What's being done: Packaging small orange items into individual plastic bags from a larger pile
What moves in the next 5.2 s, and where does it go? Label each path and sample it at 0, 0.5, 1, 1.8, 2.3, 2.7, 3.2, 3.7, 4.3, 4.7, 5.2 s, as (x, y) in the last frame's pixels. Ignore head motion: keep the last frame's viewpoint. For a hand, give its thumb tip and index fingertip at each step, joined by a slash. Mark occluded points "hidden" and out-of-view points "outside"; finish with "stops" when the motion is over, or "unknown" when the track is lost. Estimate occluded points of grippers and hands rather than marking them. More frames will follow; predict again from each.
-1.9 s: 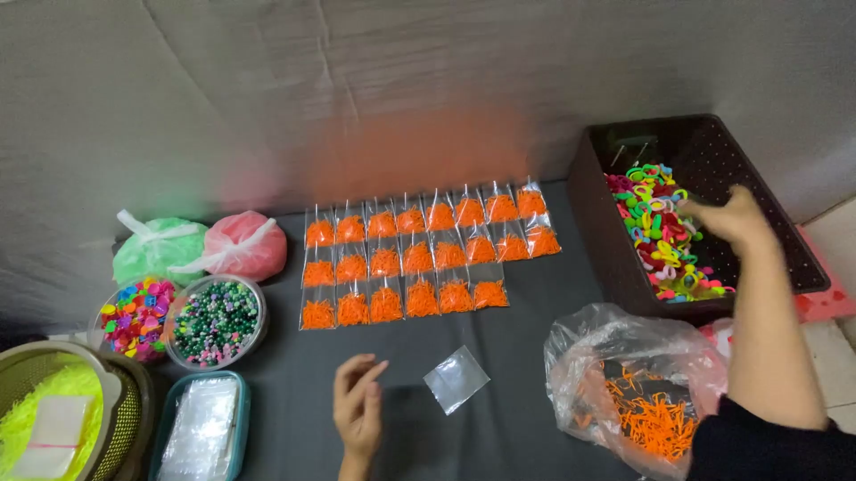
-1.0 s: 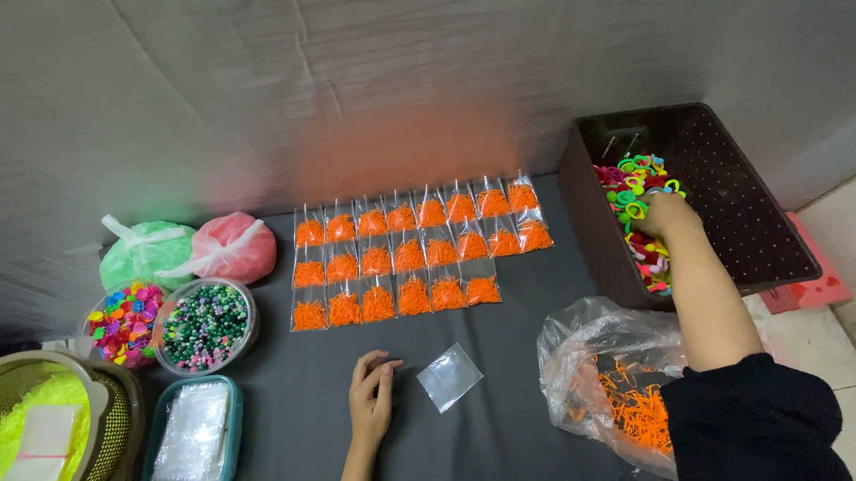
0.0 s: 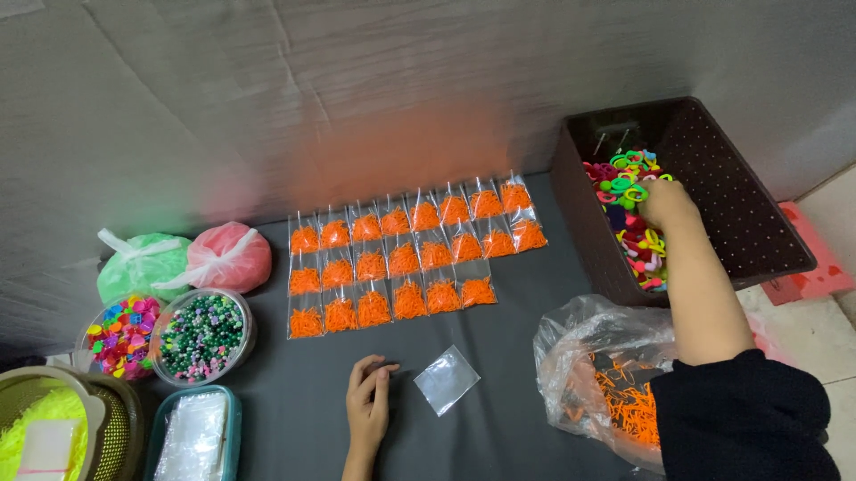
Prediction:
left hand: (382, 372)/(398, 368) (382, 372)/(398, 368) (381, 371)/(398, 367) (381, 371)/(397, 367) (381, 370)/(397, 367) (381, 370)/(397, 366) (381, 370)/(397, 366) (382, 370)/(398, 366) (382, 368)/(398, 365) (382, 369)/(398, 365) (406, 379)/(404, 362)
right hand: (646, 205)/(636, 182) (640, 203)/(637, 178) (639, 202)/(636, 177) (635, 203)/(632, 177) (635, 202)/(633, 176) (623, 213)/(626, 187) (625, 210)/(626, 181) (629, 196)/(627, 188) (651, 234)/(647, 219) (626, 185)/(636, 180) (634, 236)/(631, 225)

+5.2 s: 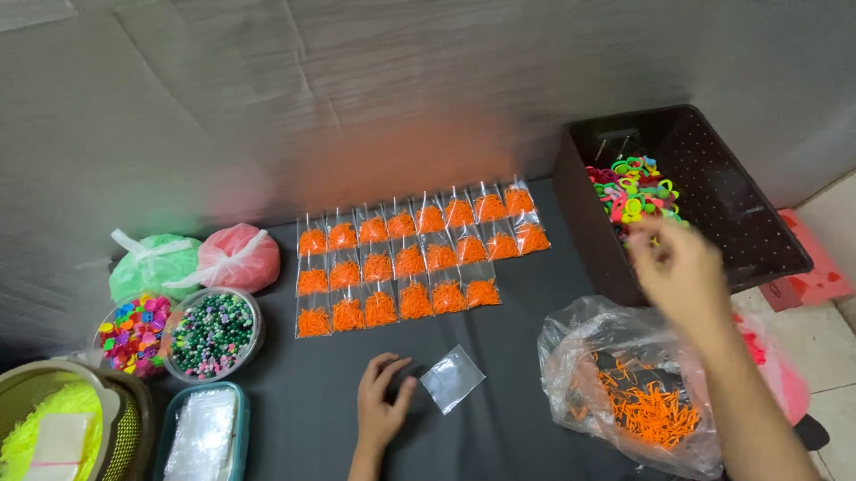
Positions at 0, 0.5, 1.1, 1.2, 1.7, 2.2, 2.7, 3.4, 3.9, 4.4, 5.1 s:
small clear plastic bag: (452, 378) (458, 377) (454, 343) (451, 343) (455, 328) (449, 339) (451, 339) (453, 344) (452, 335) (457, 339) (449, 334)
left hand: (413, 378)/(410, 362) (464, 396)/(448, 358) (461, 363)/(452, 329) (458, 362)/(450, 329) (445, 338)/(418, 308) (434, 327)/(426, 312) (441, 330)/(437, 317) (454, 335)/(439, 315) (460, 339)/(445, 319) (464, 343)/(455, 330) (453, 337)/(448, 328)
right hand: (636, 238)/(633, 228) (493, 373)/(499, 343) (478, 324)/(476, 311) (469, 326)/(470, 317) (482, 312)/(478, 309) (471, 323)/(471, 305) (459, 329)/(463, 319) (460, 323)/(468, 326) (462, 325)/(462, 338) (465, 331)/(451, 337) (552, 452)/(569, 437)

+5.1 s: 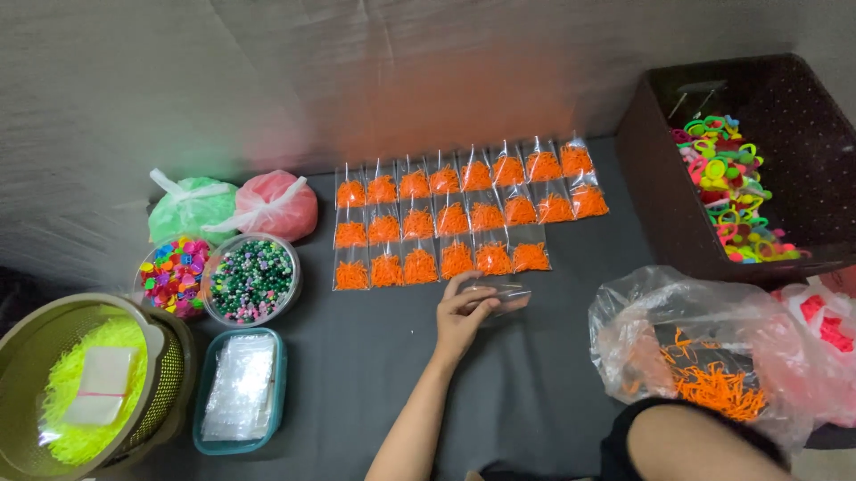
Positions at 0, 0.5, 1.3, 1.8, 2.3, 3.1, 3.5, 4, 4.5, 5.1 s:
bunch of small orange rubber bands: hidden hidden hidden hidden hidden hidden hidden (677, 366) (672, 362) (719, 350)
right hand: (662, 422)/(688, 407) (666, 64)/(685, 45) outside unknown

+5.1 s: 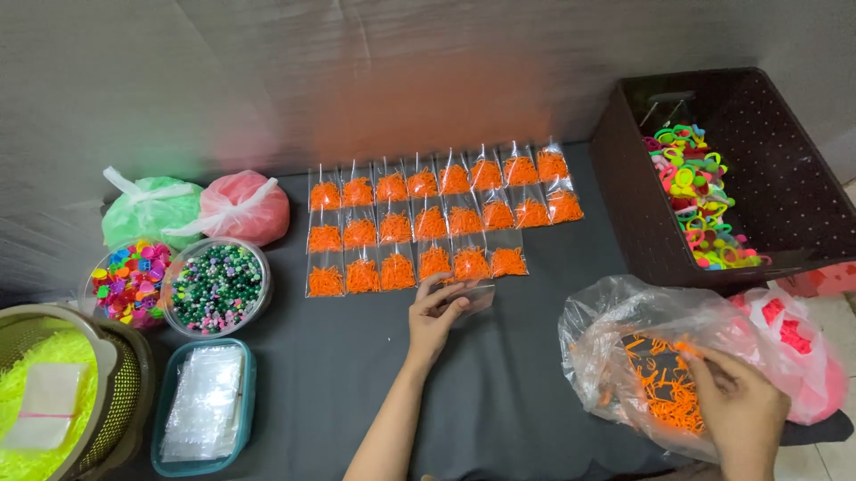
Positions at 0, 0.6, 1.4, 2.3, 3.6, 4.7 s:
small clear plastic bag: (464, 298) (463, 300) (474, 299) (475, 299) (477, 296) (487, 301)
bunch of small orange rubber bands: (685, 350) (493, 274) (480, 292) (469, 296) stops
left hand: (464, 299)/(464, 286) (469, 299)/(461, 283) (474, 303)/(467, 287) (484, 320)/(470, 280) (469, 301)/(460, 276) (487, 318)/(469, 276)
right hand: (685, 358)/(693, 344) (497, 278)/(497, 268) (493, 299)/(490, 284) (478, 307)/(479, 302) (490, 296)/(481, 287) (500, 299)/(484, 297)

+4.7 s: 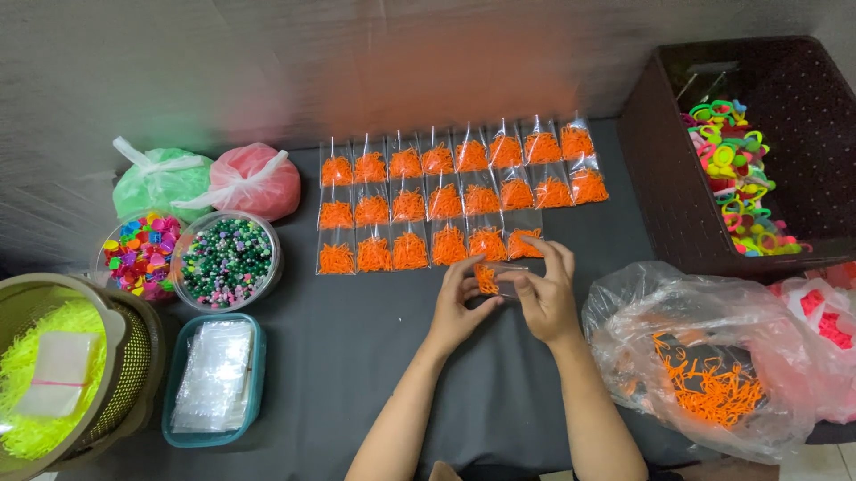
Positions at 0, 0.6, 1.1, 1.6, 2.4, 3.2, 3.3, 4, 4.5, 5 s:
bunch of small orange rubber bands: hidden hidden hidden hidden hidden (691, 376) (688, 373) (703, 381) (730, 349) (513, 267)
right hand: (514, 278)/(497, 276) (504, 284)/(489, 284) (508, 280)/(495, 292) (510, 280)/(492, 285) (562, 296)/(571, 270) (679, 384)/(696, 368) (679, 380)/(689, 364) (701, 388)/(703, 370) (730, 353)/(741, 337) (510, 268)/(515, 253)

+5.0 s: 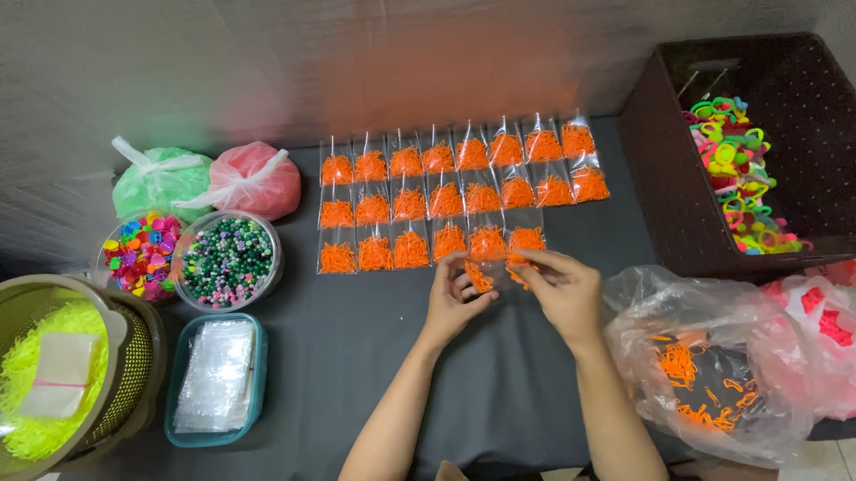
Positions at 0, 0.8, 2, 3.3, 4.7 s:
small clear plastic bag: (488, 277) (493, 277) (506, 282) (503, 278) (493, 277)
bunch of small orange rubber bands: (516, 266) (510, 275) (504, 282) (498, 278) (491, 277)
right hand: (513, 267)/(518, 252) (516, 274)/(512, 265) (546, 265)/(524, 283) (503, 292)/(507, 289) (537, 288)/(522, 283)

